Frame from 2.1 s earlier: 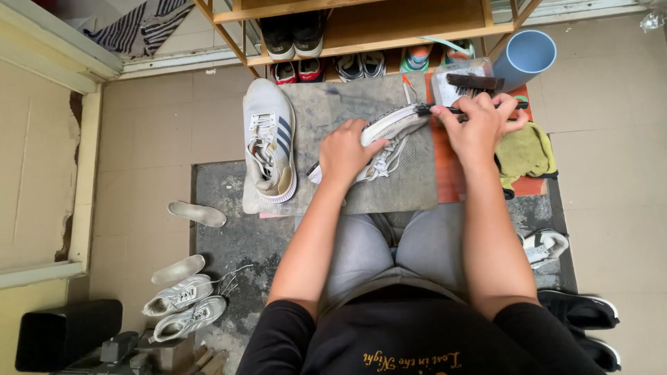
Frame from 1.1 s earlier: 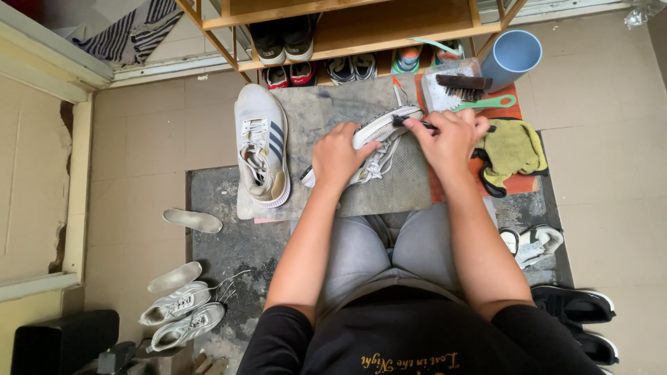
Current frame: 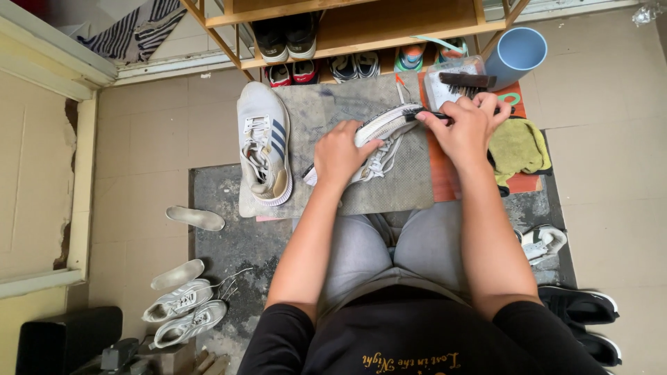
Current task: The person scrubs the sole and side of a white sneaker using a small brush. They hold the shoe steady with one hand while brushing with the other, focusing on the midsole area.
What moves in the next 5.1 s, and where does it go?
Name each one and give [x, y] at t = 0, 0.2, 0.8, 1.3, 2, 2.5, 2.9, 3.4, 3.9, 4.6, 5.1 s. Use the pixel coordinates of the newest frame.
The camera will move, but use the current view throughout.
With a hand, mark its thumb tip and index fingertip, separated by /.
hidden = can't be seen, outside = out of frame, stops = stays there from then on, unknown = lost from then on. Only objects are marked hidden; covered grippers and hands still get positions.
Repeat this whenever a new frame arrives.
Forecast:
small black brush: [443, 118] [424, 123] [455, 109] [443, 118] [443, 120] [441, 120] [446, 109] [430, 109] [429, 111] [431, 101] [432, 110]
right hand: [420, 116]/[443, 122] [402, 124]/[426, 127] [431, 111]/[454, 116] [416, 118]/[441, 123] [418, 118]/[442, 125] [417, 116]/[439, 125] [421, 119]/[439, 119] [412, 115]/[418, 105] [421, 113]/[419, 108] [410, 114]/[417, 102] [417, 117]/[418, 114]

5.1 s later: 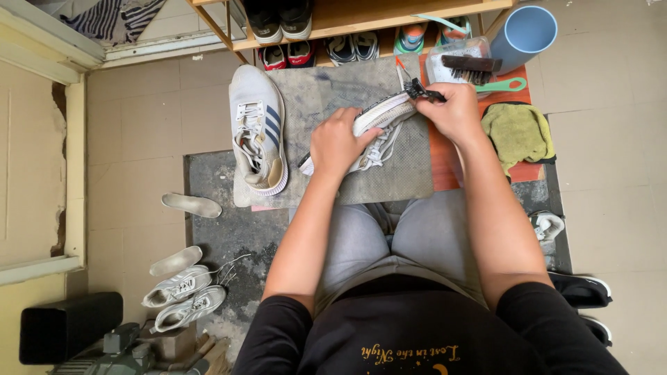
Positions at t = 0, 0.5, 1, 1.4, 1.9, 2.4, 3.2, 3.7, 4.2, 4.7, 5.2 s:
small black brush: [434, 96] [432, 101] [417, 109] [431, 110] [425, 107] [431, 107] [432, 104] [434, 109] [424, 101] [401, 101] [431, 102]
right hand: [418, 103]/[419, 100] [413, 104]/[418, 107] [407, 108]/[410, 99] [420, 112]/[418, 106] [408, 107]/[411, 103] [416, 108]/[418, 106] [417, 106]/[416, 100] [422, 110]/[420, 96] [415, 106]/[422, 102] [409, 112]/[418, 108] [430, 109]/[435, 110]

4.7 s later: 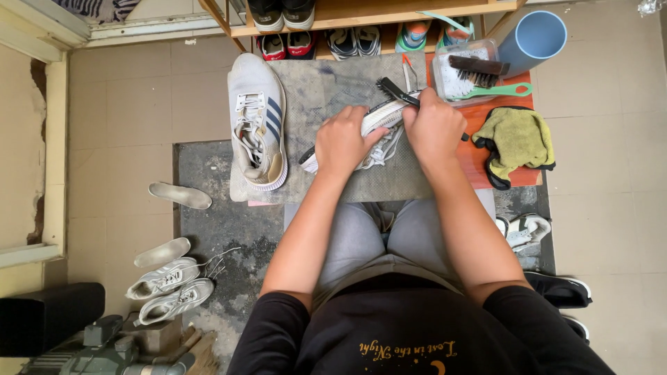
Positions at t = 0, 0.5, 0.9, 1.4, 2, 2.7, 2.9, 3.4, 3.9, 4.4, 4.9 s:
small black brush: [407, 99] [437, 101] [452, 115] [464, 130] [452, 117] [430, 98] [404, 112] [444, 84] [402, 102] [424, 94] [459, 88]
left hand: [385, 133]/[366, 112] [385, 134]/[367, 113] [384, 132]/[365, 111] [386, 131]/[366, 110] [385, 133]/[366, 111] [383, 131]/[365, 111] [380, 128]/[363, 111] [383, 133]/[357, 85] [381, 130]/[358, 119] [383, 133]/[357, 88] [386, 133]/[351, 75]
right hand: [415, 111]/[424, 108] [436, 109]/[441, 110] [446, 120]/[440, 119] [461, 135]/[455, 134] [427, 105]/[447, 117] [399, 95]/[428, 101] [366, 112]/[404, 113] [403, 83]/[440, 92] [360, 104]/[398, 108] [381, 91]/[417, 97] [415, 86]/[446, 92]

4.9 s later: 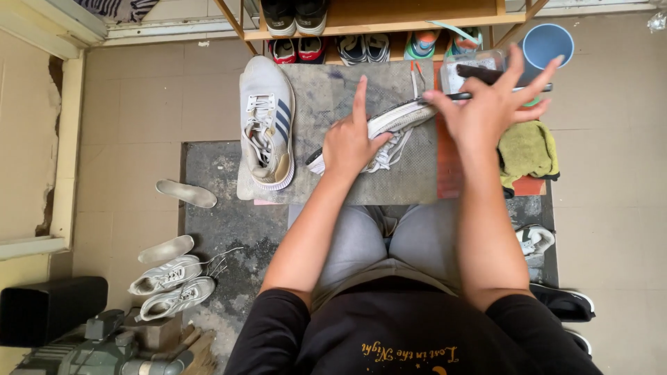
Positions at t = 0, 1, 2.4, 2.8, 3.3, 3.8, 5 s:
white sneaker with blue stripes: [379, 130] [378, 132] [370, 146] stops
small black brush: [467, 96] [421, 114] [485, 103] [462, 85] [477, 82] [432, 126] [435, 117]
left hand: [394, 138]/[361, 80] [391, 136]/[368, 88] [373, 146]/[364, 124] [379, 147]/[365, 122] [378, 146]/[363, 120] [374, 137]/[360, 114] [379, 145]/[359, 114]
right hand: [424, 93]/[454, 100] [386, 110]/[419, 120] [489, 112]/[490, 105] [477, 101]/[469, 92] [486, 89]/[480, 86] [423, 123]/[426, 121] [407, 106]/[429, 121]

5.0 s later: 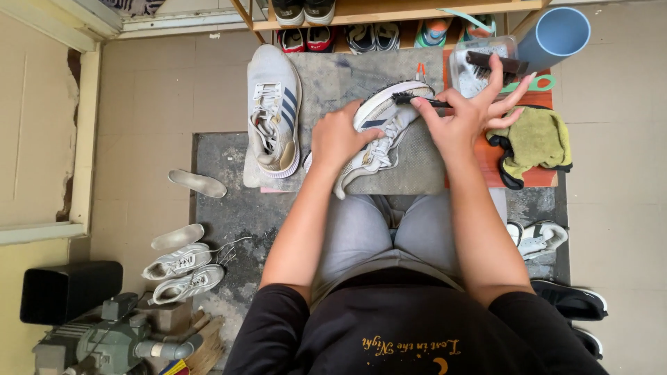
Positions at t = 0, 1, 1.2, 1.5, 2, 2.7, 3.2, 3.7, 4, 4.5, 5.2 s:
small black brush: [442, 104] [449, 104] [403, 124] [403, 125] [441, 102] [447, 94] [411, 113] [438, 90] [439, 88] [431, 100] [445, 102]
right hand: [413, 92]/[435, 108] [417, 91]/[443, 111] [378, 125]/[402, 122] [373, 123]/[399, 130] [414, 90]/[439, 112] [411, 77]/[447, 103] [372, 112]/[405, 116] [416, 70]/[437, 93] [421, 67]/[436, 93] [391, 88]/[416, 107] [417, 83]/[434, 106]

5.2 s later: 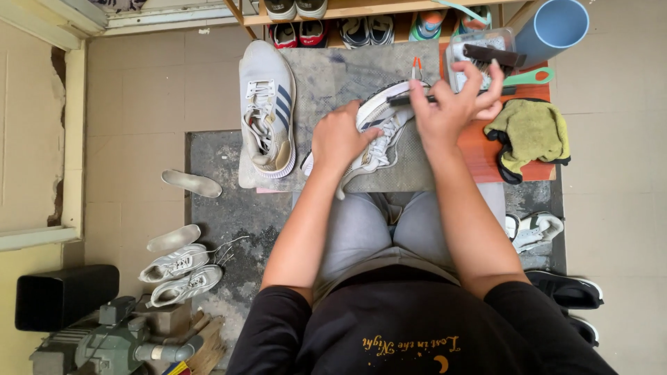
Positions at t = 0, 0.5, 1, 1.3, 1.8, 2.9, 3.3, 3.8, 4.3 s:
small black brush: [443, 97] [492, 91] [506, 98] [484, 100] [478, 119] [461, 84] [438, 71] [397, 100] [414, 74]
left hand: [382, 131]/[360, 106] [384, 133]/[360, 108] [384, 136]/[364, 117] [382, 136]/[370, 113] [360, 135]/[337, 112] [359, 140]/[332, 125] stops
right hand: [414, 78]/[432, 101] [466, 78]/[467, 92] [475, 71]/[481, 94] [483, 92]/[484, 105] [468, 115]/[472, 115] [421, 76]/[455, 89] [390, 69]/[425, 81] [345, 123]/[385, 115] [362, 88]/[402, 87]

